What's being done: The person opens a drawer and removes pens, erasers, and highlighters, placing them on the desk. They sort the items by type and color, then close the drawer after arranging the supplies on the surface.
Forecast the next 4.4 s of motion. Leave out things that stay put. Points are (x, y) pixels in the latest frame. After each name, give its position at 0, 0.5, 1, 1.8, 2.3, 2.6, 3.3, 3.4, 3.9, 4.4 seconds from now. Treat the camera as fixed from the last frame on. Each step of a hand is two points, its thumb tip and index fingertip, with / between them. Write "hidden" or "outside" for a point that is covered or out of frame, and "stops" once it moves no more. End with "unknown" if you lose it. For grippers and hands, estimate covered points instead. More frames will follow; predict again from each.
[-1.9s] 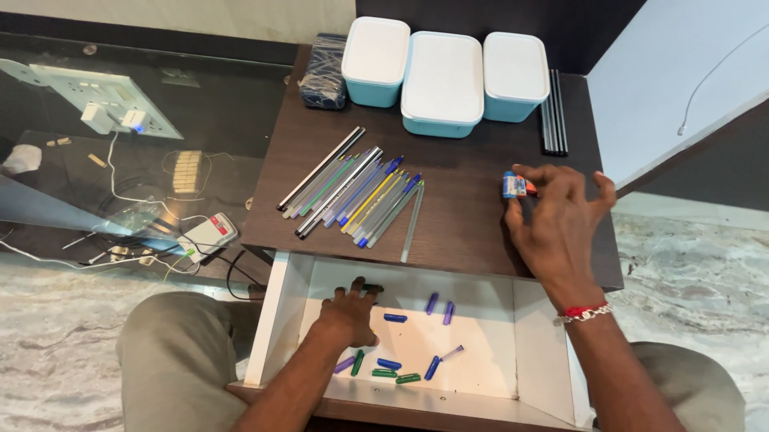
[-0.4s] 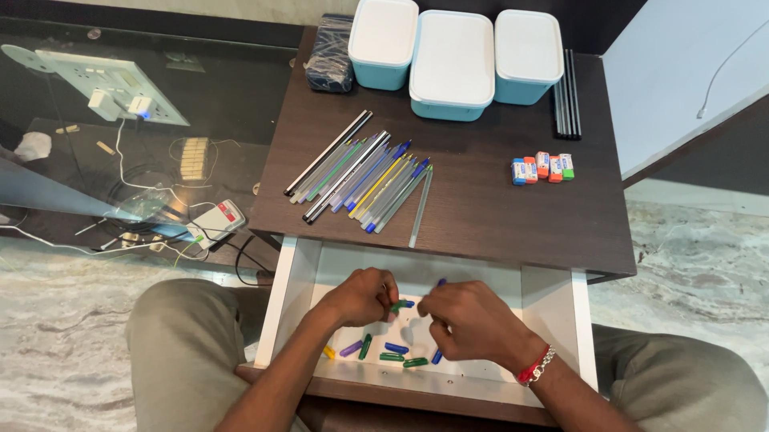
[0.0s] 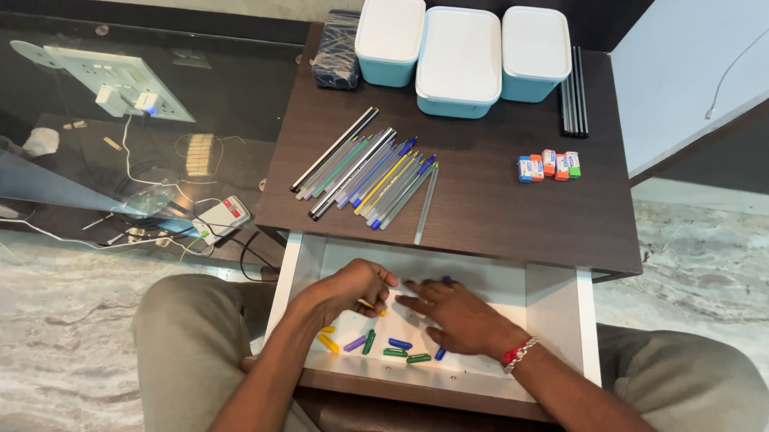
green pen cap: (392, 300) (378, 292) (396, 294) (382, 286) (377, 282) (378, 277) (392, 274) (390, 276) (384, 281) (393, 284)
blue pen cap: (407, 301) (404, 300) (402, 299) (374, 290) (372, 283) (373, 280) (386, 280) (383, 279) (379, 280) (385, 285)
purple pen cap: (446, 281) (446, 281) (446, 286) (447, 292) (403, 297) (421, 302) (396, 287) (394, 292) (373, 287) (399, 282)
purple pen cap: (457, 294) (457, 294) (457, 294) (457, 294) (457, 294) (457, 294) (457, 294) (457, 294) (456, 285) (411, 283)
left hand: (377, 292)/(394, 287) (372, 266)/(400, 280) (377, 249)/(403, 278) (377, 251)/(397, 266) (370, 244)/(393, 260) (374, 240)/(394, 258) (382, 239)/(406, 264) (380, 239)/(404, 260) (390, 249)/(394, 264) (387, 239)/(411, 268)
right hand: (432, 334)/(399, 299) (433, 327)/(426, 322) (403, 318)/(411, 303) (452, 295)/(451, 289) (438, 314)/(408, 286) (434, 311)/(421, 301) (413, 270)/(408, 263) (432, 264)/(434, 260) (452, 302)/(470, 299) (412, 303)/(418, 299)

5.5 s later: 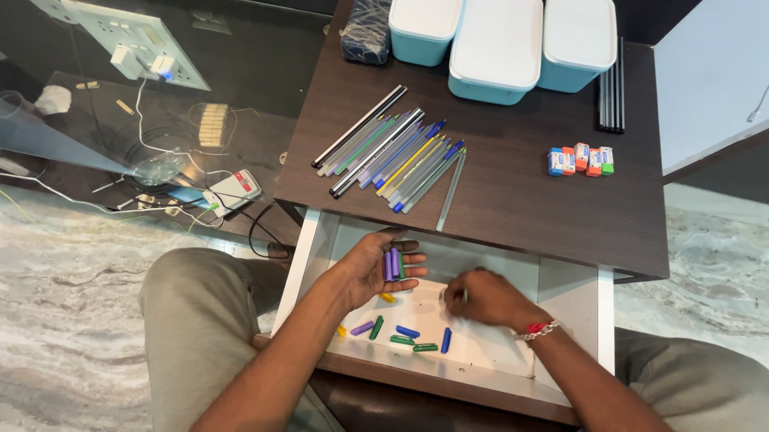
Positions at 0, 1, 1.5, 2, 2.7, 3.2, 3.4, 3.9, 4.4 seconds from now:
green pen cap: (401, 266) (399, 268) (398, 268) (402, 270) (403, 273) (408, 280) stops
translucent purple pen cap: (464, 295) hidden hidden (384, 266) (388, 267) (392, 270) stops
blue pen cap: (446, 340) (446, 340) (446, 340) (442, 355) (433, 356) (420, 275) (409, 268) stops
green pen cap: (425, 347) (425, 347) (425, 347) (425, 347) (425, 347) (425, 347) (425, 347) (429, 351) (427, 328)
left hand: (403, 228)/(416, 248) (414, 253)/(418, 256) (407, 244)/(415, 248) (398, 226)/(416, 245) (391, 221)/(419, 247) (397, 224)/(425, 254) (413, 241)/(421, 255) (419, 246)/(423, 252) (396, 218)/(422, 246)
right hand: (454, 310)/(453, 309) (433, 276)/(439, 270) (459, 337)/(443, 322) (461, 359)/(461, 355) (449, 361)/(447, 356) (431, 279)/(432, 282) (438, 266)/(444, 277) (439, 355)/(430, 345) (433, 335)/(426, 329)

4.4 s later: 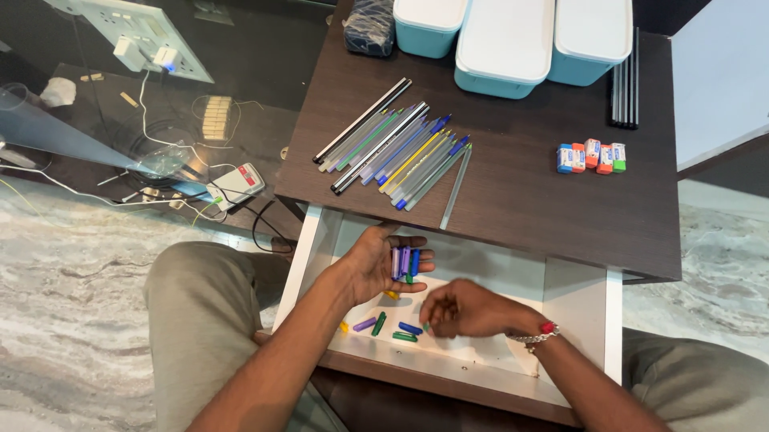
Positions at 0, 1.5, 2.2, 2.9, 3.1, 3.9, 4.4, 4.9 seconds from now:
purple pen cap: (405, 259) (386, 247) (394, 249) hidden hidden hidden hidden hidden
blue pen cap: (415, 262) (394, 251) (404, 252) hidden hidden hidden hidden hidden
green pen cap: (428, 326) (377, 255) (384, 254) (396, 267) (391, 255) (387, 253) (391, 254) hidden
blue pen cap: (411, 328) (413, 344) (429, 351) (388, 273) (376, 273) (375, 270) (377, 268) (385, 268)
green pen cap: (405, 337) (396, 336) (395, 329) (395, 329) (395, 329) (395, 329) (404, 321) (413, 313)
green pen cap: (379, 324) (379, 324) (379, 324) (379, 324) (379, 324) (375, 324) (382, 311) (388, 297)
left hand: (397, 214)/(423, 242) (388, 215)/(398, 232) (395, 217)/(410, 236) (408, 225)/(424, 259) (409, 229)/(408, 248) (393, 221)/(406, 241) (390, 223)/(408, 242) (399, 223)/(418, 245)
right hand: (433, 334)/(427, 327) (422, 352)/(411, 332) (435, 352)/(430, 344) (420, 277)/(414, 266) (420, 270)/(423, 266) (399, 343)/(377, 311) (418, 349)/(416, 343) (421, 317)/(408, 300)

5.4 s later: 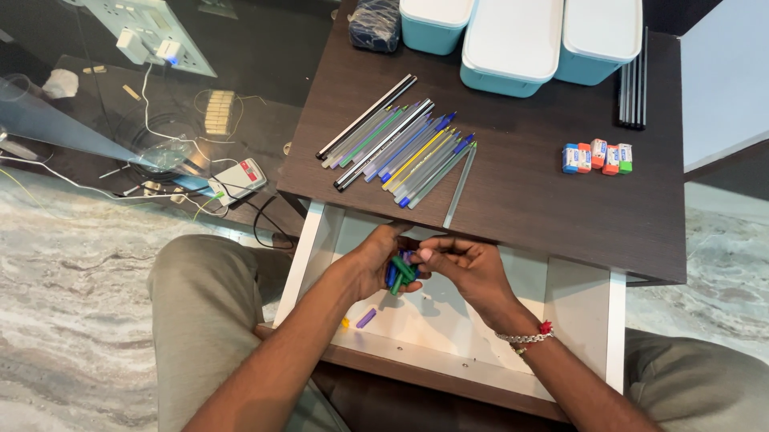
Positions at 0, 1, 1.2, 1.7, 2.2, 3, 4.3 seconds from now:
translucent purple pen cap: hidden hidden (393, 273) (383, 302) (399, 330) (403, 247) (398, 240)
green pen cap: (404, 268) (400, 254) (381, 239) (386, 235) (391, 238) hidden hidden
green pen cap: (398, 282) (395, 266) (382, 250) (387, 247) (392, 250) hidden hidden
yellow pen cap: (390, 288) (390, 288) (390, 288) (381, 308) (388, 336) (394, 333) (409, 336)
left hand: (407, 219)/(428, 253) (408, 235)/(418, 250) (380, 216)/(392, 224) (381, 209)/(395, 219) (388, 213)/(401, 222) (393, 222)/(420, 237) (404, 217)/(411, 234)
right hand: (424, 257)/(420, 249) (405, 277)/(415, 271) (414, 271)/(421, 248) (408, 336)/(389, 310) (406, 347)/(391, 331) (434, 262)/(432, 260) (416, 343)/(405, 336)

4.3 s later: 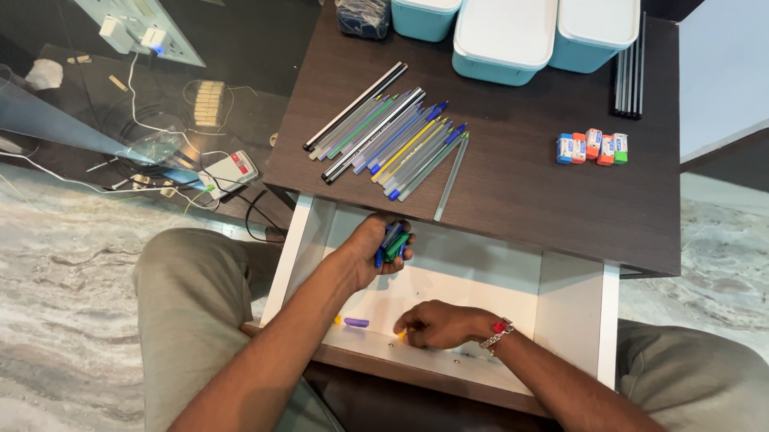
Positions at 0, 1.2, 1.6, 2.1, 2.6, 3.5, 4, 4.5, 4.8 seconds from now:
yellow pen cap: (402, 335) (417, 260) (394, 244) (382, 231) (384, 234) (382, 245) (384, 242) (380, 240) (382, 248)
purple pen cap: (356, 322) (356, 322) (356, 322) (356, 322) (346, 320) (401, 347) (417, 350) (392, 328) (372, 261)
left hand: (398, 213)/(405, 230) (405, 216)/(417, 241) (401, 215)/(413, 237) (391, 213)/(396, 223) (393, 213)/(397, 223) (396, 202)/(414, 225) (396, 201)/(414, 225) (398, 208)/(411, 222) (395, 216)/(412, 229)
right hand: (410, 342)/(399, 335) (404, 272)/(410, 255) (421, 253)/(436, 266) (395, 278)/(399, 284) (353, 322)/(345, 311) (413, 348)/(405, 344) (413, 347)/(410, 342) (401, 321)/(392, 313) (392, 261)/(390, 251)

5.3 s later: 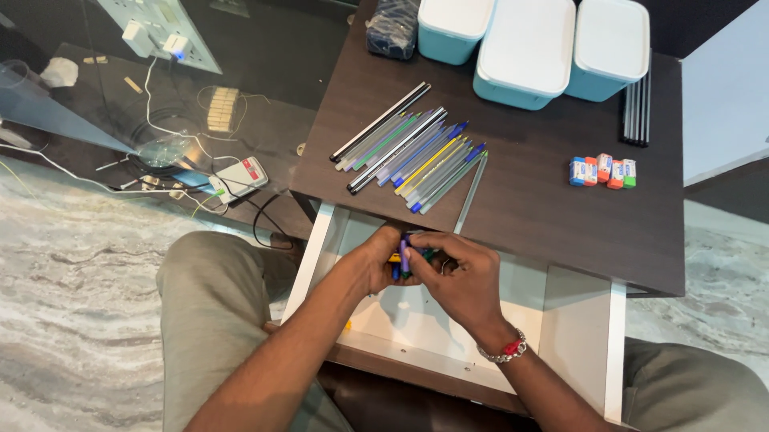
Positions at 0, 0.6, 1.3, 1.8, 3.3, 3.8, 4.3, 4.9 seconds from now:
translucent purple pen cap: hidden hidden hidden (547, 190) hidden hidden (541, 138) (541, 138)
yellow pen cap: (394, 258) (412, 271) (494, 294) (555, 231) (567, 146) (556, 165) stops
purple pen cap: (405, 256) (400, 269) (472, 290) (545, 230) hidden (557, 186) stops
left hand: (412, 225)/(429, 244) (413, 232)/(425, 247) (440, 214)/(499, 221) (531, 142)/(577, 136) (556, 78)/(554, 83) (604, 89)/(569, 74) (506, 178)/(500, 187) (391, 302)/(378, 287)
right hand: (411, 252)/(416, 238) (472, 260)/(451, 245) (530, 216)/(498, 208) (595, 175)/(569, 158) (642, 106)/(569, 126) (709, 104)/(645, 105) (669, 183)/(638, 183) (442, 345)/(435, 321)

